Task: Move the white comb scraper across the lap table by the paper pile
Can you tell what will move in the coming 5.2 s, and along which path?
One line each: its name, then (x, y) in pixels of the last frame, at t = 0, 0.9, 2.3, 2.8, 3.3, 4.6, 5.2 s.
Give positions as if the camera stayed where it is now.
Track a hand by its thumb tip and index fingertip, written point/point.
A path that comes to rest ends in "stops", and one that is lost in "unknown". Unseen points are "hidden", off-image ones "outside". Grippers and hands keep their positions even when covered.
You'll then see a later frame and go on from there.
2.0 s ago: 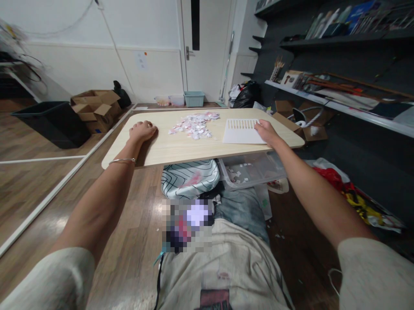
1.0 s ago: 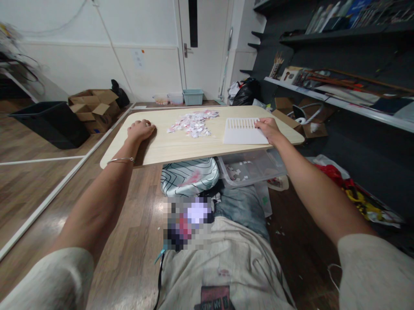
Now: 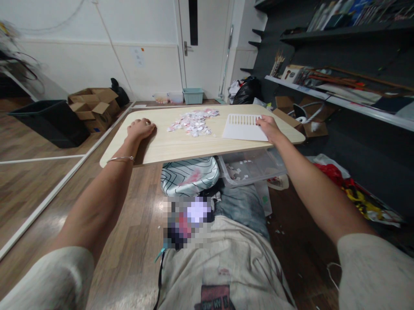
white comb scraper: (244, 127) (244, 127) (237, 129) (243, 128) (245, 130) (246, 132) (243, 136)

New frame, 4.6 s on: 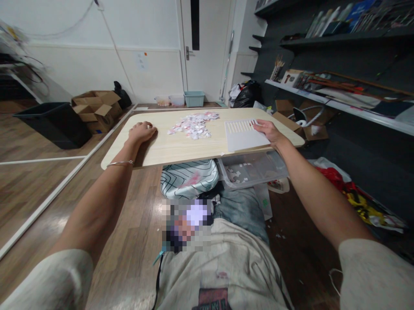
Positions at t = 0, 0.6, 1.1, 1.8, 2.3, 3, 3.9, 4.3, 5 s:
white comb scraper: (245, 135) (242, 139) (245, 130) (246, 124) (245, 125) (237, 127) (237, 123) (237, 121) (247, 122)
right hand: (247, 127)/(250, 124) (242, 130)/(247, 126) (250, 125)/(254, 124) (251, 120)/(258, 118) (251, 124)/(255, 120) (244, 124)/(250, 122) unknown

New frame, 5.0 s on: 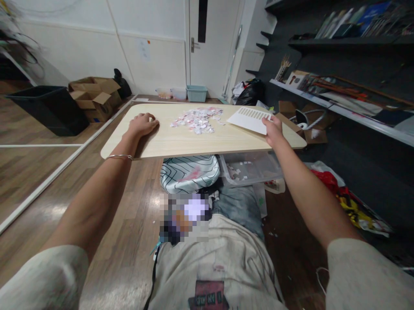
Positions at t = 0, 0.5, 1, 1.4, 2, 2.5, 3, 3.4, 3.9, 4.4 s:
white comb scraper: (250, 121) (247, 124) (246, 125) (244, 121) (243, 122) (245, 126) (245, 123) (245, 126) (243, 125) (241, 124)
right hand: (257, 118)/(263, 116) (256, 122)/(261, 119) (253, 123)/(259, 120) (250, 120)/(259, 117) (252, 121)/(257, 119) (255, 124)/(258, 121) (253, 122)/(257, 119) (253, 123)/(256, 120) (249, 123)/(255, 120) (246, 121)/(254, 119)

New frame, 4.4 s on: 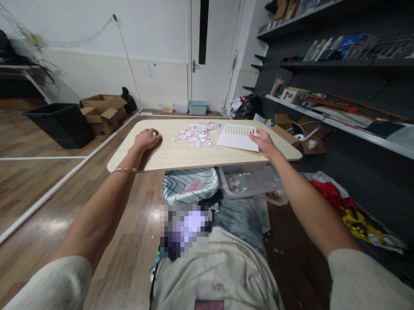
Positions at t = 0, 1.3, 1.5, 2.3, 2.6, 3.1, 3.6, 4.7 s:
right hand: (243, 135)/(250, 133) (247, 137)/(248, 133) (248, 136)/(249, 132) (252, 131)/(257, 131) (249, 134)/(254, 133) stops

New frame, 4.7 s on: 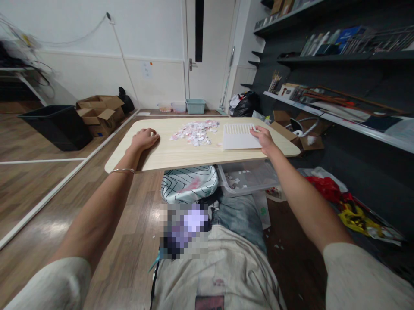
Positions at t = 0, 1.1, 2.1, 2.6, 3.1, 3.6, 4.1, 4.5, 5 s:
white comb scraper: (240, 137) (238, 142) (240, 135) (238, 140) (237, 148) (232, 152) (230, 154) (229, 153) (234, 151)
right hand: (247, 132)/(250, 130) (243, 134)/(246, 133) (246, 131)/(251, 130) (246, 135)/(254, 134) (246, 144)/(254, 144) (240, 148)/(248, 147) (236, 149)/(245, 149) (236, 148)/(244, 148) (240, 147)/(247, 146)

